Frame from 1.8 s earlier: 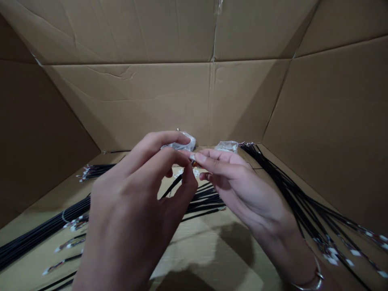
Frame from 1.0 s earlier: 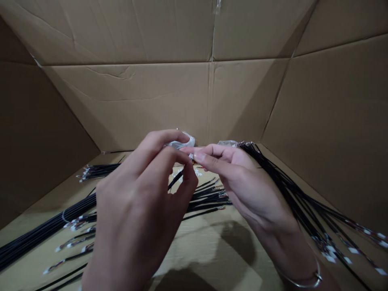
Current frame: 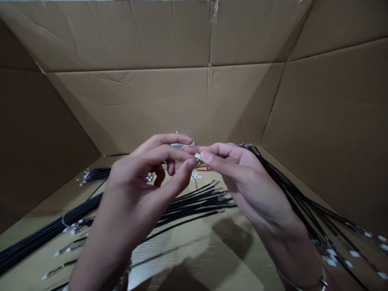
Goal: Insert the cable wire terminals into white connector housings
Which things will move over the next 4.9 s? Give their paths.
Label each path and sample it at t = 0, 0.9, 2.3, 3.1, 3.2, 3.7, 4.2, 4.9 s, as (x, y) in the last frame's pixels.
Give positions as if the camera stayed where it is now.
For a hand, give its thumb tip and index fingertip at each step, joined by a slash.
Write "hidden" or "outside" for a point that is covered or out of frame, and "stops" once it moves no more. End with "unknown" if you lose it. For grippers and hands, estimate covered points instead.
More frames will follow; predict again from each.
black cable with colored wires: (198, 164) (186, 179) (179, 182) (182, 183) (180, 185) (180, 185) (178, 184) (201, 165)
white connector housing: (198, 156) (206, 151) (198, 156) (197, 155) (197, 155) (196, 157) (198, 156) (202, 156)
left hand: (193, 162)/(201, 171) (200, 158)/(203, 165) (195, 162)/(198, 174) (197, 161)/(195, 170) (198, 162)/(197, 170) (204, 170)/(208, 172) (194, 164)/(199, 173) (215, 170)/(210, 169)
right hand: (193, 148)/(193, 156) (201, 143)/(198, 151) (193, 148)/(189, 154) (195, 149)/(198, 168) (195, 149)/(199, 169) (193, 151)/(201, 174) (193, 151)/(202, 168) (199, 151)/(206, 169)

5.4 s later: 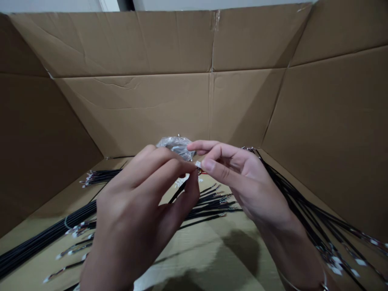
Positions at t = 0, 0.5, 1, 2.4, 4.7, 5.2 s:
black cable with colored wires: (179, 191) (180, 189) (203, 179) (138, 196) hidden (207, 172)
white connector housing: (199, 164) (204, 160) (214, 176) (211, 172) (219, 173) (216, 173)
left hand: (193, 172)/(196, 180) (195, 172)/(200, 180) (199, 171)/(195, 150) (177, 166)/(188, 150) unknown
right hand: (195, 158)/(206, 178) (199, 156)/(206, 170) (207, 174)/(213, 182) (206, 159)/(222, 194) (219, 159)/(228, 197) (212, 161)/(224, 198)

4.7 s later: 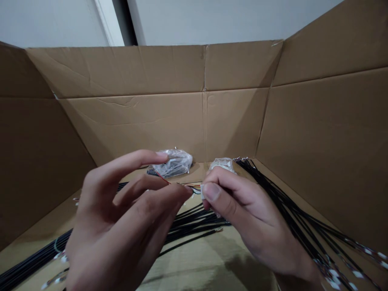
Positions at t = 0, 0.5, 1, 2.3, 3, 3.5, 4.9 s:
black cable with colored wires: hidden (194, 191) (197, 196) (170, 208) (169, 208) (176, 200) (181, 202)
white connector housing: (202, 192) (200, 192) (200, 195) (201, 188) (196, 187) (197, 185) (203, 178)
right hand: (201, 181)/(210, 212) (196, 182)/(207, 213) (189, 190)/(213, 218) (192, 188)/(205, 200) (190, 191)/(210, 203) (190, 182)/(210, 200) (201, 178)/(199, 190)

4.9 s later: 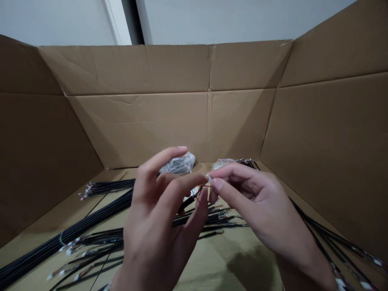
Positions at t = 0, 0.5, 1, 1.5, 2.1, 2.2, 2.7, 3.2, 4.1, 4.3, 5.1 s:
black cable with colored wires: (187, 203) (201, 185) (204, 192) (183, 209) (198, 196) (197, 197) (200, 197) (208, 204) (202, 201) (206, 201) (212, 213)
white connector housing: (209, 179) (209, 180) (212, 185) (215, 180) (216, 179) (217, 179) (218, 179) hidden hidden (227, 183) (246, 206)
left hand: (197, 187)/(206, 183) (199, 185)/(205, 198) (200, 189)/(207, 214) (167, 180)/(184, 176) (196, 196)/(192, 208) (196, 196)/(194, 207) (191, 195)/(202, 213) (197, 199)/(199, 227) (192, 195)/(204, 222) (196, 192)/(205, 217) (197, 209)/(202, 228)
right hand: (207, 179)/(205, 191) (208, 179)/(207, 191) (208, 183)/(199, 182) (210, 183)/(207, 178) (212, 178)/(208, 177) (210, 179)/(208, 176) (211, 174)/(212, 193) (211, 168)/(238, 229) (203, 171)/(223, 224) (203, 172)/(227, 222) (232, 153)/(203, 186)

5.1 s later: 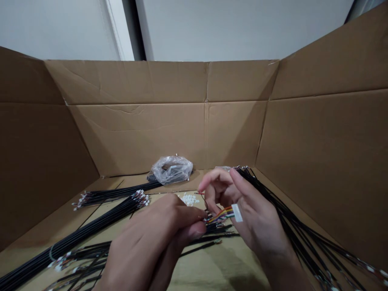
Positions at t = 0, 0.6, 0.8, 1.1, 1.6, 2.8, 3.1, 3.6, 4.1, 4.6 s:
black cable with colored wires: (207, 220) (207, 218) (208, 219) (209, 219) (208, 216) (187, 186) (180, 196) (186, 196) (196, 192) (169, 201)
white connector housing: (237, 213) (236, 213) (237, 215) (238, 218) (234, 211) (210, 178) (215, 186) (205, 191) (204, 190) (200, 195)
left hand: (194, 216)/(199, 234) (195, 218)/(200, 229) (191, 219)/(201, 229) (194, 219)/(202, 228) (191, 216)/(201, 227) (178, 199)/(195, 194) (171, 207)/(200, 204) (170, 200)/(192, 204) (172, 202)/(190, 203) (171, 198)/(186, 196)
right hand: (225, 166)/(200, 195) (216, 187)/(214, 191) (220, 191)/(221, 198) (223, 195)/(223, 202) (222, 194)/(224, 201) (201, 182)/(202, 195) (201, 192)/(202, 204) (203, 191)/(202, 207) (201, 188)/(203, 196) (195, 194)/(199, 197)

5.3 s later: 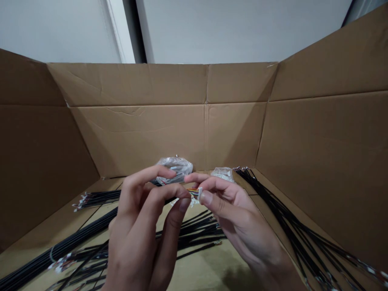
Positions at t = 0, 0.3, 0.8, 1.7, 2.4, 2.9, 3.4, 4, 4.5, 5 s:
black cable with colored wires: (171, 200) (171, 199) (169, 201) (169, 200) (168, 201) (164, 204) (157, 208) (161, 203) (153, 205) (154, 204)
white connector housing: (200, 194) (200, 194) (197, 195) (197, 196) (196, 195) (205, 187) (205, 185) (204, 185) (208, 184) (205, 186)
left hand: (170, 201)/(186, 194) (170, 199)/(186, 194) (171, 197)/(187, 193) (173, 195)/(185, 194) (170, 194)/(184, 193) (177, 198)/(164, 175) (172, 188)/(181, 189) (175, 188)/(180, 182) (178, 193)/(198, 196) (178, 194)/(193, 192)
right hand: (195, 193)/(198, 194) (194, 193)/(198, 198) (191, 194)/(195, 202) (192, 195)/(194, 203) (191, 194)/(191, 203) (200, 184)/(201, 192) (201, 183)/(201, 191) (200, 183)/(201, 189) (204, 181)/(200, 181) (202, 183)/(203, 188)

